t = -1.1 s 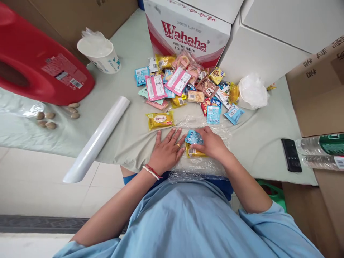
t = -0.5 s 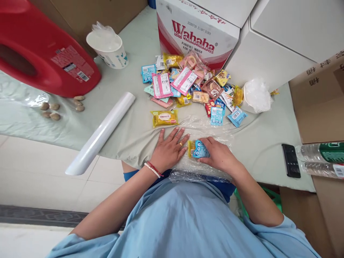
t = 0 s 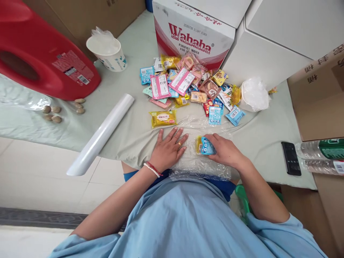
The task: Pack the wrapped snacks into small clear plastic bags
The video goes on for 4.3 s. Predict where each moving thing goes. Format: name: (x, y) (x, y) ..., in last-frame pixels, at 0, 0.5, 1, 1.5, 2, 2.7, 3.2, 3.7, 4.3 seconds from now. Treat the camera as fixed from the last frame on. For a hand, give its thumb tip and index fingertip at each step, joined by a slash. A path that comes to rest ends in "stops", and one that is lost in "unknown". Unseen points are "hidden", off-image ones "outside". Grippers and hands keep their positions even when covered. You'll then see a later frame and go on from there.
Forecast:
small blue snack packet: (207, 146) (202, 147) (205, 147) (205, 147) (205, 147) (204, 144) (202, 145) (205, 140) (198, 138)
yellow wrapped cake: (201, 146) (197, 146) (205, 147) (205, 147) (205, 147) (203, 146) (201, 145) (203, 141) (196, 139)
clear plastic bag: (203, 158) (203, 158) (203, 158) (206, 144) (206, 137) (207, 144) (207, 145) (214, 141) (198, 138)
left hand: (186, 147)/(189, 135) (181, 147)/(184, 132) (168, 175)/(184, 174) (178, 142)/(178, 143) (189, 149)/(196, 144) (198, 150)/(198, 154) (192, 142)/(186, 141) (205, 148)/(208, 147) (200, 155)/(202, 151)
right hand: (210, 155)/(204, 137) (204, 155)/(198, 137) (218, 184)/(213, 156) (230, 145)/(225, 145) (222, 128)/(218, 120) (208, 152)/(197, 146) (200, 161)/(193, 153) (214, 156)/(208, 152) (203, 137)/(201, 139)

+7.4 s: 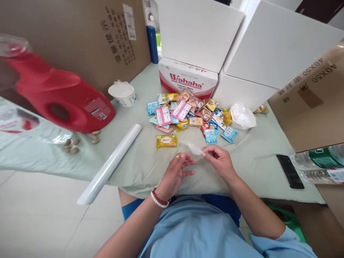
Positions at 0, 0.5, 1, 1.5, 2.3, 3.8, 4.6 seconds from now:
clear plastic bag: (193, 149) (196, 166) (199, 157) (201, 162) (203, 163) (200, 166) (199, 164)
left hand: (187, 155)/(189, 160) (196, 165)/(190, 169) (189, 163)/(185, 167) (196, 165)/(195, 166) (184, 155)/(182, 159) (183, 154)/(167, 146) (175, 154)/(168, 143)
right hand: (203, 153)/(203, 153) (204, 167)/(205, 163) (211, 157)/(212, 159) (199, 163)/(198, 164) (217, 152)/(214, 150) (210, 161)/(205, 156) (204, 160)/(196, 150)

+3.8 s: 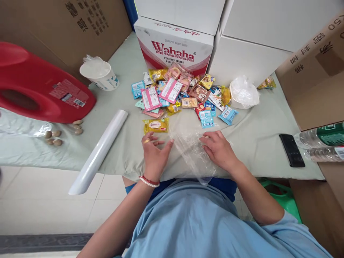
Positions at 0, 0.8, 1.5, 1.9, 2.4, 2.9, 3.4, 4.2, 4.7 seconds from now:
clear plastic bag: (191, 152) (192, 149) (198, 150) (200, 150) (192, 154) stops
pink and white snack packet: (171, 90) (171, 90) (171, 90) (171, 90) (171, 90) (168, 89) (140, 93) (194, 145) (196, 146)
pink and white snack packet: (150, 98) (150, 98) (150, 98) (150, 98) (150, 98) (150, 98) (151, 105) (189, 147) (193, 147)
left hand: (174, 140)/(156, 132) (166, 140)/(157, 129) (186, 154)/(187, 147) (185, 164)/(191, 146) (179, 171)/(179, 141) (179, 172)/(180, 141) (180, 170)/(181, 141) (179, 167)/(181, 139) (179, 167)/(180, 139)
right hand: (204, 146)/(199, 141) (199, 144)/(191, 134) (216, 173)/(209, 167) (217, 137)/(217, 132) (204, 110)/(200, 108) (172, 91)/(166, 80) (145, 108)/(150, 97) (195, 153)/(192, 137) (199, 154)/(193, 138)

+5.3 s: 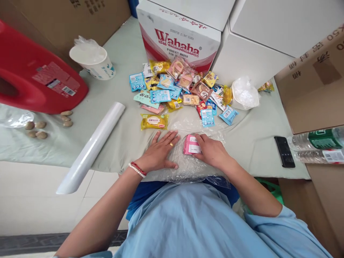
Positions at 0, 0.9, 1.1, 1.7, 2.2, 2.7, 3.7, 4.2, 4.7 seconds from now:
clear plastic bag: (195, 156) (201, 147) (199, 144) (202, 141) (200, 142) (194, 146) (210, 149) (206, 148) (191, 150)
pink and white snack packet: (193, 145) (202, 146) (202, 146) (205, 146) (201, 145) (194, 145) (206, 149) (205, 148) (191, 150)
pink and white snack packet: (191, 146) (200, 148) (200, 148) (204, 147) (200, 146) (192, 147) (206, 150) (204, 149) (191, 150)
left hand: (178, 165)/(181, 137) (171, 159)/(171, 161) (171, 138)/(168, 141) (193, 155)/(202, 150) (195, 146)/(198, 143) (171, 140)/(176, 140) (201, 150)/(206, 147) (202, 152)/(205, 147) (191, 145)/(187, 141)
right hand: (194, 154)/(194, 134) (227, 149)/(222, 149) (225, 141)/(222, 145) (205, 126)/(202, 120) (201, 128)/(199, 129) (197, 150)/(192, 152) (222, 149)/(218, 143) (217, 145)/(218, 147) (200, 146)/(197, 148)

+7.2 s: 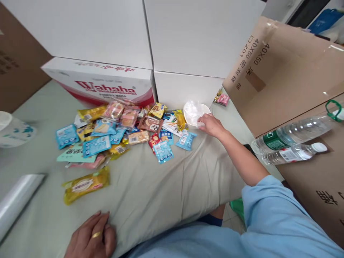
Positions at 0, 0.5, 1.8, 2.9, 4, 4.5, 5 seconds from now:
clear plastic bag: (196, 115) (163, 181) (129, 212) (141, 203) (126, 192) (114, 208) (120, 210)
left hand: (109, 225)/(110, 215) (146, 224)/(142, 209) (101, 221)/(105, 221) (120, 214)/(122, 212) (97, 215)/(96, 220) (92, 208)/(89, 219) (89, 194)/(79, 200)
right hand: (199, 129)/(199, 124) (162, 186)/(173, 181) (144, 219)/(139, 225) (149, 206)/(160, 203) (137, 197)/(144, 200) (122, 216)/(132, 208) (153, 179)/(164, 173)

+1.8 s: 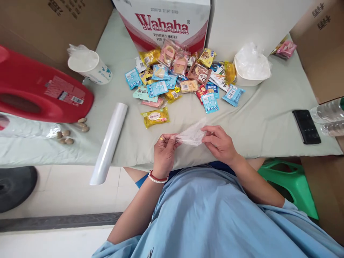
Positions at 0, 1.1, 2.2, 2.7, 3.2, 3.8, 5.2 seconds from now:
clear plastic bag: (191, 136) (197, 134) (185, 124) (181, 131) (183, 134) (193, 130) (200, 126)
left hand: (175, 135)/(173, 139) (182, 138)/(183, 138) (172, 131)/(169, 137) (169, 125)/(166, 134) (161, 119)/(155, 122) (182, 132)/(180, 125) (175, 130)/(180, 128)
right hand: (203, 143)/(199, 146) (208, 134)/(210, 138) (193, 130)/(196, 135) (189, 135)/(190, 136) (211, 115)/(216, 116) (216, 103)/(219, 107) (176, 158)/(170, 147)

